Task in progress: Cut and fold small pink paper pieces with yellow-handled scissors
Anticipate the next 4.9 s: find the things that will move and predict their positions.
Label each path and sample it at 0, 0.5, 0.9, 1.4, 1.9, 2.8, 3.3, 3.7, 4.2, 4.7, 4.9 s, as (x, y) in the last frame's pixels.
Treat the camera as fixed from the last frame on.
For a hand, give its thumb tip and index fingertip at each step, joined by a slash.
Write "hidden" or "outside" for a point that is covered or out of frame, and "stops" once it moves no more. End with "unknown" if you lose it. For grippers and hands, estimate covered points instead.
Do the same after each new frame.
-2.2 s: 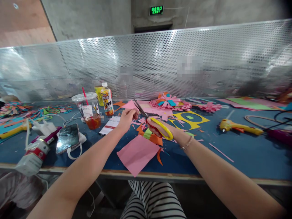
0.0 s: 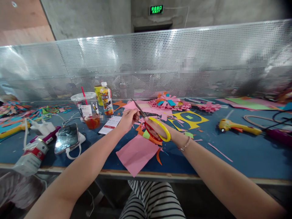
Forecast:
yellow-handled scissors: (148, 120) (148, 120) (147, 120) (148, 118) (159, 108) (161, 108) (157, 109) (155, 112) (157, 108) (163, 106) (160, 107)
small pink paper piece: (131, 106) (132, 108) (132, 108) (138, 111) (141, 116) (145, 117) (144, 117) (142, 115) (142, 118) (146, 115) (147, 118)
left hand: (138, 110)/(138, 115) (139, 112)/(140, 118) (140, 112)/(140, 118) (143, 114)/(143, 121) (147, 119)/(145, 126) (145, 115)/(146, 121) (144, 113)/(145, 121) (141, 111)/(142, 118) (137, 109)/(145, 115) (147, 118)/(143, 113) (148, 119)/(145, 116)
right hand: (144, 117)/(150, 130) (146, 117)/(151, 130) (144, 117)/(148, 130) (146, 115)/(149, 128) (146, 117)/(154, 114) (149, 111)/(156, 114) (145, 117)/(153, 116) (146, 120)/(152, 116) (149, 116)/(155, 113) (152, 109)/(157, 113) (148, 114)/(156, 114)

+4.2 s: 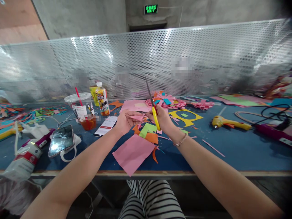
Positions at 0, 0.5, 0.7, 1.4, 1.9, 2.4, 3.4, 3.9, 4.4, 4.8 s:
yellow-handled scissors: (153, 107) (159, 105) (155, 106) (156, 105) (153, 107) (150, 110) (157, 106) (154, 107) (151, 109) (156, 107)
small pink paper piece: (138, 117) (142, 114) (143, 117) (144, 116) (141, 117) (140, 119) (144, 118) (143, 117) (145, 119) (145, 120)
left hand: (133, 108)/(141, 114) (143, 117)/(139, 112) (144, 118)/(142, 115) (146, 120)/(142, 121) (138, 114)/(140, 114) (141, 114)/(140, 115) (147, 121)/(142, 122) (144, 119)/(141, 120) (146, 123)/(144, 123) (148, 121)/(144, 126)
right hand: (145, 115)/(151, 112) (148, 108)/(153, 111) (143, 113)/(152, 113) (145, 109)/(153, 111) (144, 112)/(149, 113) (142, 119)/(147, 115) (143, 114)/(152, 112) (141, 117)/(150, 114) (141, 121)/(149, 114) (143, 114)/(151, 113)

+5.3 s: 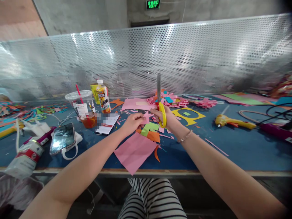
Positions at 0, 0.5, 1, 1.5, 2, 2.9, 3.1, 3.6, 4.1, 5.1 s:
yellow-handled scissors: (160, 103) (157, 105) (156, 106) (153, 107) (143, 118) stops
small pink paper piece: (145, 117) (145, 118) (144, 117) (136, 112) (128, 104) stops
left hand: (145, 118)/(143, 122) (143, 117)/(141, 122) (144, 115)/(141, 122) (137, 109)/(136, 115) (126, 102)/(128, 107) (128, 103)/(127, 106) (129, 105)/(128, 105) (130, 106)/(129, 107) (129, 106)/(128, 108) (129, 104)/(126, 108)
right hand: (148, 109)/(155, 111) (143, 114)/(152, 111) (145, 113)/(152, 111) (144, 111)/(150, 114) (137, 120)/(143, 124) (137, 121)/(144, 127) stops

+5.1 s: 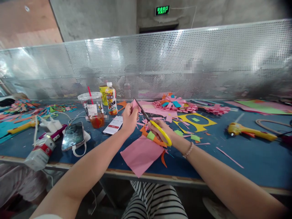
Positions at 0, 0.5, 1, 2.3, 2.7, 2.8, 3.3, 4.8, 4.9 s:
yellow-handled scissors: (151, 122) (152, 121) (152, 122) (151, 121) (151, 122) (151, 122) (150, 122) (161, 113) (161, 113)
small pink paper piece: (136, 105) (135, 105) (136, 105) (136, 105) (137, 107) (137, 107) (138, 107) hidden (147, 117)
right hand: (145, 122)/(153, 130) (146, 123)/(151, 129) (146, 124)/(152, 131) (146, 123)/(150, 127) (145, 123)/(150, 129) (146, 122)/(150, 130) (146, 121)/(150, 129) (150, 120)/(156, 118) (150, 120)/(156, 119)

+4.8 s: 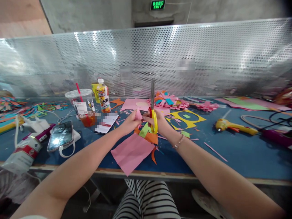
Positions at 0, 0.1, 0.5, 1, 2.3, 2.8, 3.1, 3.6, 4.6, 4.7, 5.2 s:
yellow-handled scissors: (153, 110) (153, 110) (155, 108) (154, 111) hidden hidden hidden hidden (154, 125) stops
right hand: (142, 117)/(148, 116) (142, 117)/(148, 116) (144, 116)/(151, 113) (147, 117)/(152, 116) (147, 113)/(145, 114) (143, 117)/(145, 113) stops

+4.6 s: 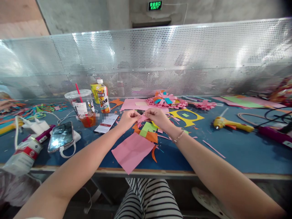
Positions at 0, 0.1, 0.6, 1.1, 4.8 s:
yellow-handled scissors: (154, 124) (154, 124) (154, 124) (154, 124) (147, 114)
small pink paper piece: (142, 118) (142, 118) (141, 117) (142, 114) (127, 102)
left hand: (142, 116)/(141, 118) (142, 116)/(141, 118) (144, 117)/(142, 117) (140, 113)/(140, 115) (134, 105)/(133, 107)

